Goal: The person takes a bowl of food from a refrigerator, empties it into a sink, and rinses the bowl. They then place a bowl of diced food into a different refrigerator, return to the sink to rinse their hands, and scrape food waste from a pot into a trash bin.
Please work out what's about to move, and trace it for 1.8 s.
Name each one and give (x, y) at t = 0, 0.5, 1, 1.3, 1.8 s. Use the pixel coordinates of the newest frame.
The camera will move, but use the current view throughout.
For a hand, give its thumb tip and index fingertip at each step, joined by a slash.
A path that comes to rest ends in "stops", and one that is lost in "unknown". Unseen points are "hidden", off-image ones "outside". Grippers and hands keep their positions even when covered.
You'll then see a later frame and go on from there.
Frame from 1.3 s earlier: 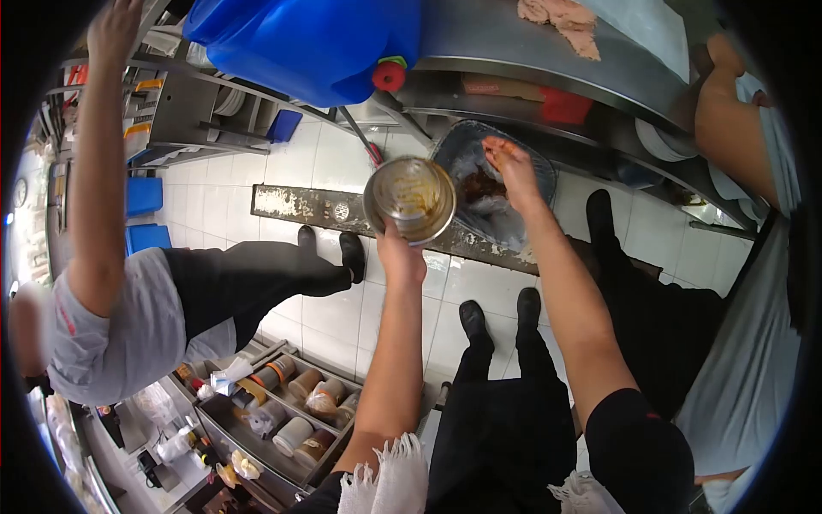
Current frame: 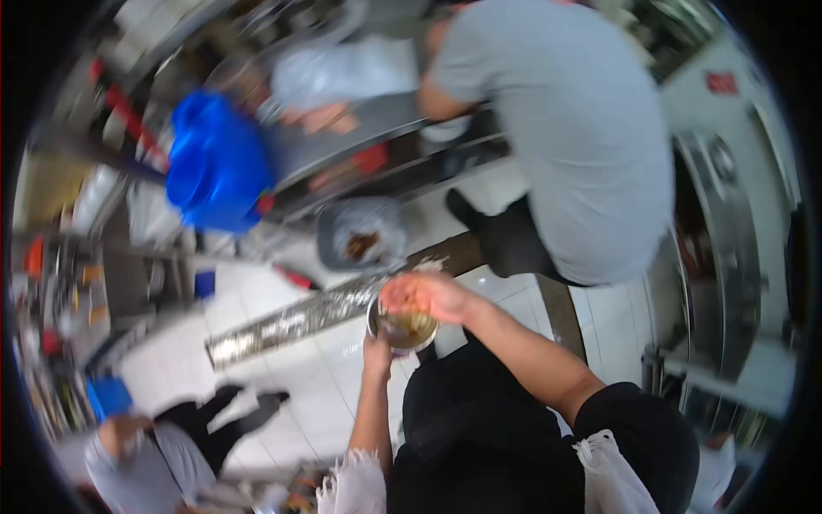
sauce-smeared steel bowl: (403, 324) (589, 361) (670, 338) (695, 297) (728, 292)
left hand: (385, 324)/(384, 317) (585, 347)/(579, 348) (670, 329)/(662, 331) (693, 290)/(688, 293) (727, 284)/(724, 287)
right hand: (405, 278)/(389, 289) (669, 315)/(649, 318) (746, 334)/(741, 325) (756, 334)/(752, 324) (745, 383)/(743, 375)

